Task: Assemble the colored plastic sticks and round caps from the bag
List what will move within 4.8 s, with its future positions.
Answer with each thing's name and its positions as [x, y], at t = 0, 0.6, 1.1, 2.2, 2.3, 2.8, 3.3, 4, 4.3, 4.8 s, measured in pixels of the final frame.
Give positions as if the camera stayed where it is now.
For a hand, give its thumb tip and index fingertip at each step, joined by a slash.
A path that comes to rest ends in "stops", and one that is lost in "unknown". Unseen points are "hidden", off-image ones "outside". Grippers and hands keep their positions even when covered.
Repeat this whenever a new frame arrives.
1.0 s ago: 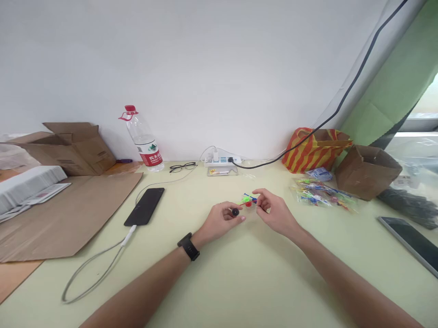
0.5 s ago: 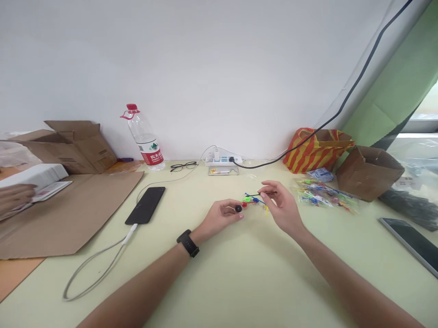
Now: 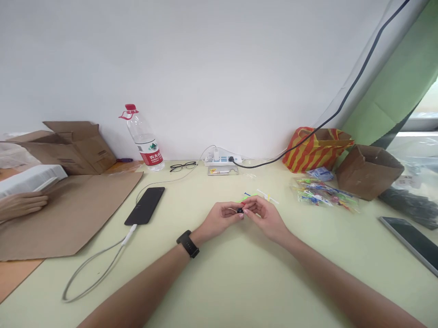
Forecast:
left hand: [246, 217]/[249, 209] [247, 217]/[251, 210] [246, 215]/[250, 210] [240, 209]/[240, 203] [240, 208]/[239, 203] [242, 212]/[242, 207] [241, 211]/[241, 206] [241, 211]/[242, 208] [241, 212]/[242, 208] [239, 208]/[239, 204]
right hand: [244, 210]/[245, 207] [244, 211]/[243, 205] [248, 213]/[240, 209] [255, 203]/[259, 179] [255, 202]/[255, 183] [245, 212]/[245, 199] [252, 207]/[251, 190] [247, 212]/[246, 200] [246, 214]/[246, 195] [250, 205]/[253, 188]

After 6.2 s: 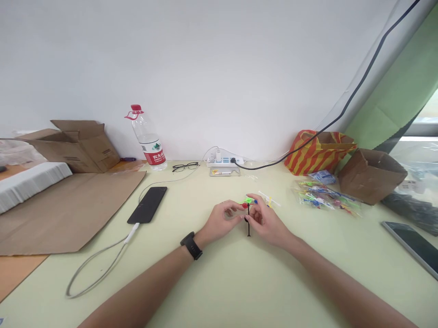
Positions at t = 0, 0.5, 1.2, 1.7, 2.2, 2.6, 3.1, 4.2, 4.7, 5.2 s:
clear zip bag: hidden [254, 194] [254, 192] [253, 184] [237, 175] [246, 144] [242, 139] [235, 153] [243, 156] [248, 180]
left hand: [247, 216]/[248, 212] [235, 205]/[238, 204] [235, 199]/[237, 195] [251, 178]/[248, 181] [225, 163]/[222, 166] [241, 179]/[241, 182] [237, 169]/[235, 174] [219, 170]/[217, 174] [219, 174]/[219, 177] [218, 176]/[217, 180]
right hand: [247, 217]/[245, 199] [264, 195]/[260, 193] [253, 191]/[253, 187] [264, 180]/[257, 182] [255, 176]/[248, 165] [261, 152]/[263, 147] [259, 155]/[260, 154] [261, 176]/[259, 176] [288, 164]/[284, 158] [277, 159]/[271, 152]

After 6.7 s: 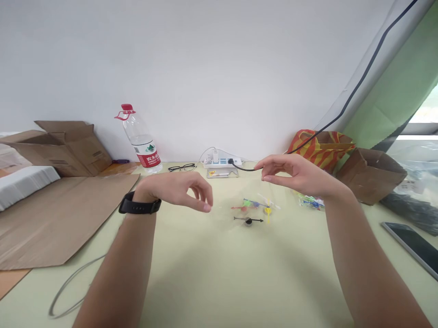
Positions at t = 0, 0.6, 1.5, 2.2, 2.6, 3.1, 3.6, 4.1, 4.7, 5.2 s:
clear zip bag: [240, 202] [254, 201] [252, 194] [254, 184] [253, 182] [221, 175] [221, 175] [219, 191] stops
green arrow spinner: [247, 203] [247, 203] [247, 203] hidden hidden [247, 203] [255, 190] [255, 161] [217, 198] [217, 196]
blue arrow spinner: [256, 204] [256, 204] [256, 204] [256, 204] [256, 204] [258, 200] [259, 198] [240, 190] [240, 190] [242, 183]
left hand: [210, 210]/[212, 210] [254, 205]/[273, 189] [245, 183]/[246, 165] [260, 201]/[257, 155] [254, 203]/[257, 162] [229, 191]/[229, 163] [232, 190]/[231, 165] [237, 185]/[246, 174] [233, 183]/[239, 173] [235, 192]/[237, 172]
right hand: [266, 180]/[256, 172] [262, 174]/[248, 165] [268, 173]/[260, 154] [264, 172]/[260, 150] [259, 181]/[256, 156] [250, 202]/[239, 204] [250, 187]/[243, 185] [266, 156]/[265, 153] [250, 185]/[248, 186] [251, 184]/[250, 186]

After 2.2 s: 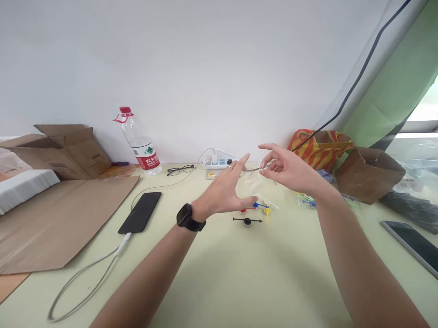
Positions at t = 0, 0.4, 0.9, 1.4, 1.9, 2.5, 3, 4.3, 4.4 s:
clear zip bag: [252, 185] [250, 183] [219, 176] [219, 177] [217, 192] [218, 193] [218, 192] [213, 215] [218, 206]
green arrow spinner: hidden hidden [245, 203] [253, 190] [252, 162] [215, 199] [215, 197] [203, 217] [213, 213]
blue arrow spinner: [256, 206] [256, 206] [257, 202] [258, 198] [238, 191] [238, 191] [240, 184] [214, 215] [221, 205]
left hand: [258, 201]/[254, 156] [252, 204]/[255, 163] [228, 192]/[227, 164] [230, 191]/[229, 166] [235, 186]/[244, 175] [231, 184]/[237, 174] [233, 193]/[235, 173] [227, 195]/[226, 199] [224, 184]/[222, 188]
right hand: [262, 173]/[257, 150] [256, 182]/[254, 156] [249, 203]/[238, 204] [249, 188]/[242, 185] [263, 156]/[262, 153] [248, 186]/[246, 187] [249, 184]/[249, 187] [247, 196]/[250, 197] [248, 198]/[252, 199]

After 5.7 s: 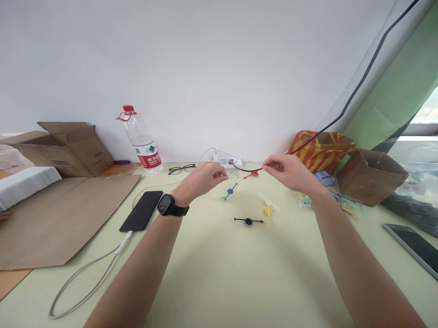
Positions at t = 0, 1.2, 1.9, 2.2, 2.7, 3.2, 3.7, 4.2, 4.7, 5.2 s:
black arrow stick: [248, 220] [248, 220] [248, 220] [248, 220] [248, 220] [248, 220] [247, 221] [252, 163] [244, 194] [240, 194]
black round cap: [248, 221] [248, 221] [248, 221] [248, 221] [248, 221] [248, 221] [249, 223] [252, 163] [244, 194] [240, 194]
clear zip bag: [227, 185] [236, 193] [238, 194] [245, 196] [248, 201] [245, 200] [227, 190] [234, 192] [241, 198] [237, 200]
green arrow spinner: [225, 196] [234, 204] [236, 205] [241, 209] [245, 211] [242, 210] [226, 201] [233, 202] [240, 208] [236, 209]
blue arrow spinner: [230, 191] [240, 200] [241, 201] [250, 205] [253, 207] [250, 206] [231, 196] [240, 196] [248, 202] [243, 202]
red arrow spinner: [254, 173] [234, 197] [235, 198] [243, 202] [246, 205] [243, 205] [226, 197] [234, 197] [241, 203] [236, 203]
yellow arrow spinner: [268, 210] [268, 210] [269, 181] [269, 165] [242, 207] [239, 205] [222, 197] [230, 197] [237, 204] [233, 204]
white arrow spinner: [268, 201] [268, 201] [274, 169] [276, 154] [253, 178] hidden hidden hidden hidden hidden
left hand: [229, 178]/[226, 182] [237, 183]/[234, 188] [240, 184]/[236, 190] [249, 188]/[246, 196] [250, 191]/[249, 198] [245, 190]/[244, 195] [227, 178]/[226, 183] [238, 181]/[238, 187] [246, 187]/[243, 193] [240, 185]/[234, 192]
right hand: [264, 169]/[264, 173] [267, 191]/[270, 190] [270, 173]/[269, 169] [276, 155]/[272, 147] [254, 171]/[251, 173] [255, 174]/[255, 179] [247, 222]/[237, 218] [262, 161]/[259, 161] [256, 182]/[252, 188] [281, 210]/[278, 204]

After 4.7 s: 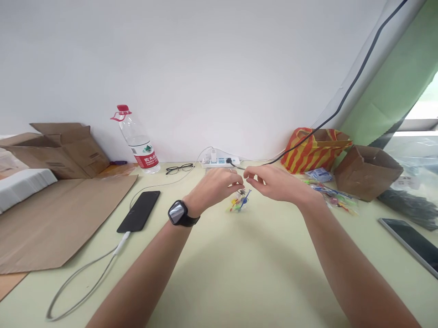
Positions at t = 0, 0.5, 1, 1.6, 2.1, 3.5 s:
clear zip bag: [239, 197] [234, 198] [235, 198] [234, 186] [233, 191] [234, 184]
green arrow spinner: [237, 207] [234, 207] [235, 204] hidden hidden [233, 195]
blue arrow spinner: [244, 200] [240, 200] [239, 197] [235, 186] [237, 191] [240, 191]
red arrow spinner: [238, 201] [234, 202] [235, 199] hidden hidden [235, 191]
yellow arrow spinner: [234, 202] [230, 203] [231, 200] [229, 199] [226, 198] [230, 193]
left hand: [243, 186]/[240, 191] [237, 184]/[232, 191] [238, 185]/[235, 189] [234, 178]/[232, 187] [231, 188]/[233, 193] [235, 184]/[226, 150]
right hand: [253, 181]/[249, 186] [276, 208]/[274, 202] [294, 217]/[279, 208] [323, 231]/[304, 218] [303, 198]/[270, 179] [247, 176]/[243, 165]

